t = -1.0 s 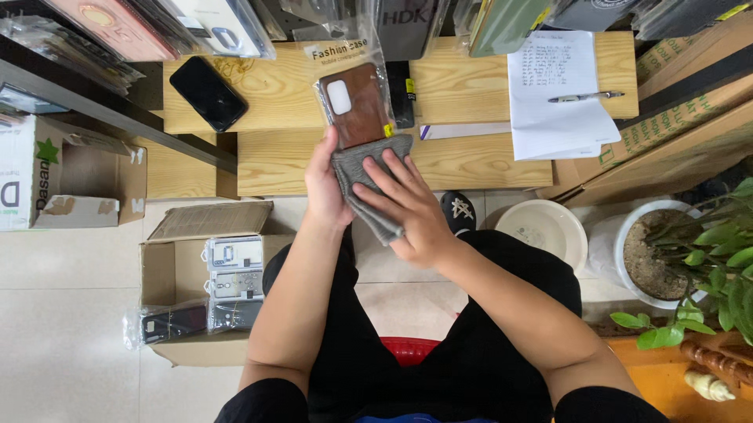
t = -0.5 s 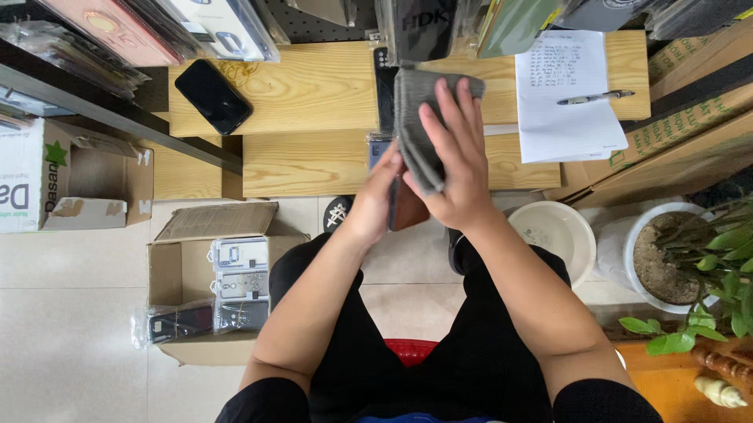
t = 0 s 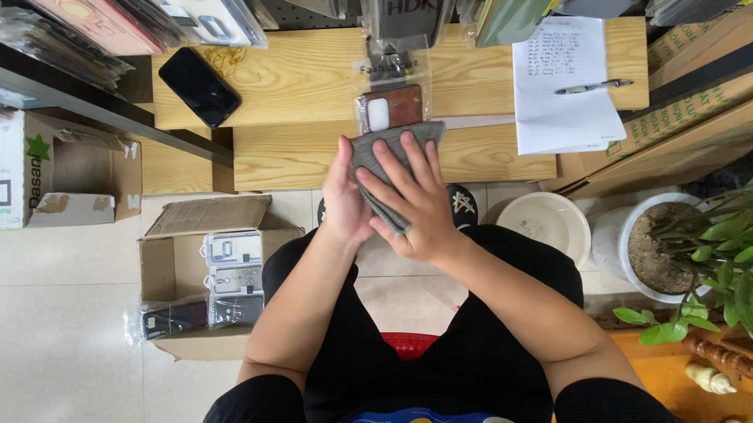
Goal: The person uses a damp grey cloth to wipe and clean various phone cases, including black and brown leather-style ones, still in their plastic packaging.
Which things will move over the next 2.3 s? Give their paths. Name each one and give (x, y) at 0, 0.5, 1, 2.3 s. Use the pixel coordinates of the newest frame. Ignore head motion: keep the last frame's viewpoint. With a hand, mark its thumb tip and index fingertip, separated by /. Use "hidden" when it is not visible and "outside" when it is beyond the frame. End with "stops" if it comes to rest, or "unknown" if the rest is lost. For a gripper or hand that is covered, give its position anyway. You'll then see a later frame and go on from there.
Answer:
brown leather-style phone case in plastic packaging: (392, 115) (320, 112) (399, 134) (367, 125)
grey cloth: (386, 168) (399, 192) (437, 130) (436, 152)
left hand: (340, 138)/(399, 130) (306, 121)/(315, 87) (414, 169)/(416, 139) (392, 142)/(386, 119)
right hand: (370, 226)/(356, 178) (419, 192)/(396, 173) (439, 153)/(437, 97) (440, 142)/(433, 142)

